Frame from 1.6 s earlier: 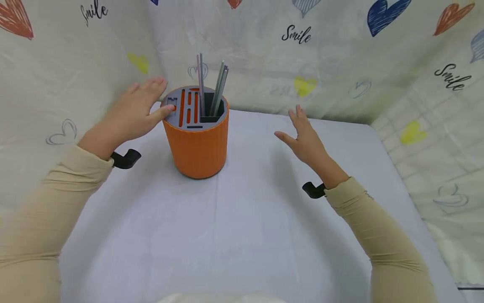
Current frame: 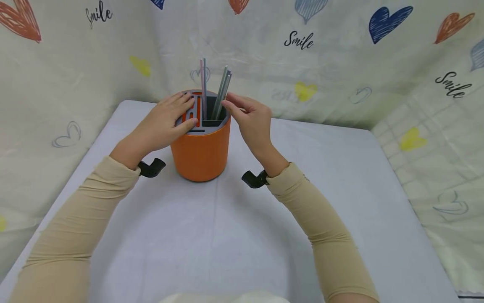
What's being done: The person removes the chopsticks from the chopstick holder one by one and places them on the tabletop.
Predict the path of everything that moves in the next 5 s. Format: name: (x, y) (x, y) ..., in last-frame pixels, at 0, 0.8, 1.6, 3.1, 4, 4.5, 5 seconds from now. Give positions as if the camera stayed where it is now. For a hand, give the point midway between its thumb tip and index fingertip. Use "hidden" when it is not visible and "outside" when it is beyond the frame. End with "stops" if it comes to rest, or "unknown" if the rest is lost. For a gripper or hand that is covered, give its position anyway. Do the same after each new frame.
pale green chopstick: hidden (223, 91) (266, 55) (246, 165) (244, 170) stops
right hand: (230, 98) (228, 88) (299, 18) (255, 137) (251, 148) (252, 148) (255, 117)

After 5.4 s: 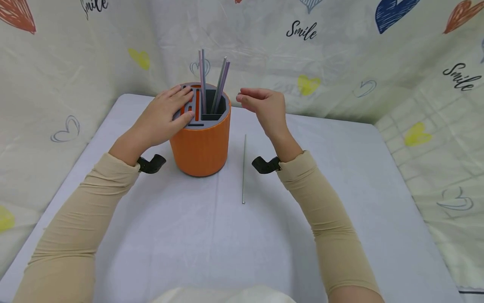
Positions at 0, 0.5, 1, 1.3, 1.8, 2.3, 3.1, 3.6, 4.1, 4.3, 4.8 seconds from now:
purple chopstick: (222, 85) (222, 85) (222, 85) (221, 85) (223, 75) (233, 54) (276, 80) (269, 133) (262, 153) (262, 156) (261, 163)
right hand: (245, 92) (233, 85) (227, 83) (225, 84) (229, 69) (242, 46) (291, 55) (280, 105) (271, 126) (270, 130) (267, 138)

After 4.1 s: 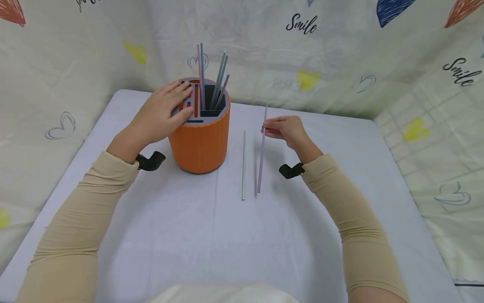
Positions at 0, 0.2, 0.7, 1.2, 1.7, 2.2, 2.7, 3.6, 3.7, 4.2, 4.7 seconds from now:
purple chopstick: (262, 149) (263, 152) (261, 159) (259, 161) stops
purple chopstick: (222, 91) (222, 91) (222, 91) (222, 91) (222, 91) (222, 91) (222, 91) (222, 91) (222, 91) (222, 91) (226, 81)
right hand: (271, 122) (269, 126) (267, 134) (265, 138) (264, 142) (266, 127) (254, 116) (233, 89) (231, 89) (225, 89) (231, 74)

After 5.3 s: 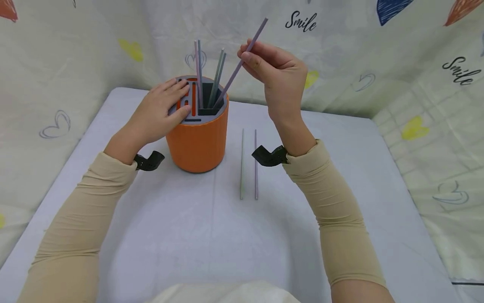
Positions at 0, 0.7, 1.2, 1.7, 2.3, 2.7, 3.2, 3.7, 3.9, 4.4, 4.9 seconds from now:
purple chopstick: (241, 62) (285, 58) (284, 105) (278, 147) (273, 159) (270, 161) (270, 165) (269, 169) stops
right hand: (252, 48) (316, 19) (294, 74) (285, 116) (279, 132) (276, 136) (274, 140) (274, 123) (266, 109) (242, 78) (228, 70)

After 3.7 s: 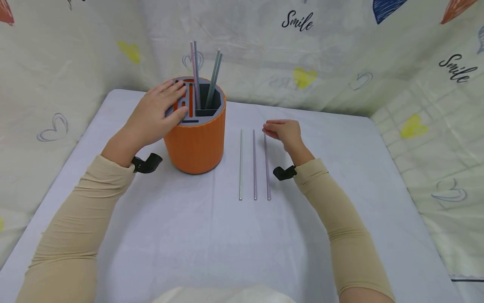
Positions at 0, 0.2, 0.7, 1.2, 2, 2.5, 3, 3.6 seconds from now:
blue chopstick: (216, 78) (216, 78) (216, 78) (215, 78) (220, 74) (233, 57) (255, 53) (285, 48)
right hand: (272, 123) (263, 109) (238, 77) (225, 70) (226, 67) (240, 44) unknown

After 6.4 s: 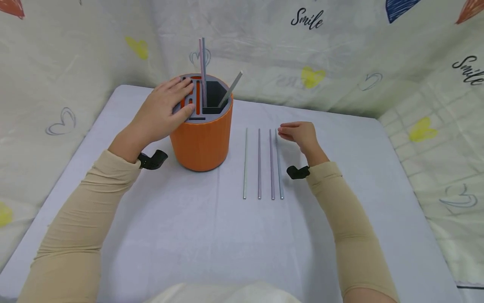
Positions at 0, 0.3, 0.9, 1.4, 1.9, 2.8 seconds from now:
pale green chopstick: (231, 89) (231, 89) (231, 89) (231, 89) (231, 83) (270, 53)
right hand: (286, 127) (271, 116) (248, 97) (237, 89) (238, 77) (293, 26)

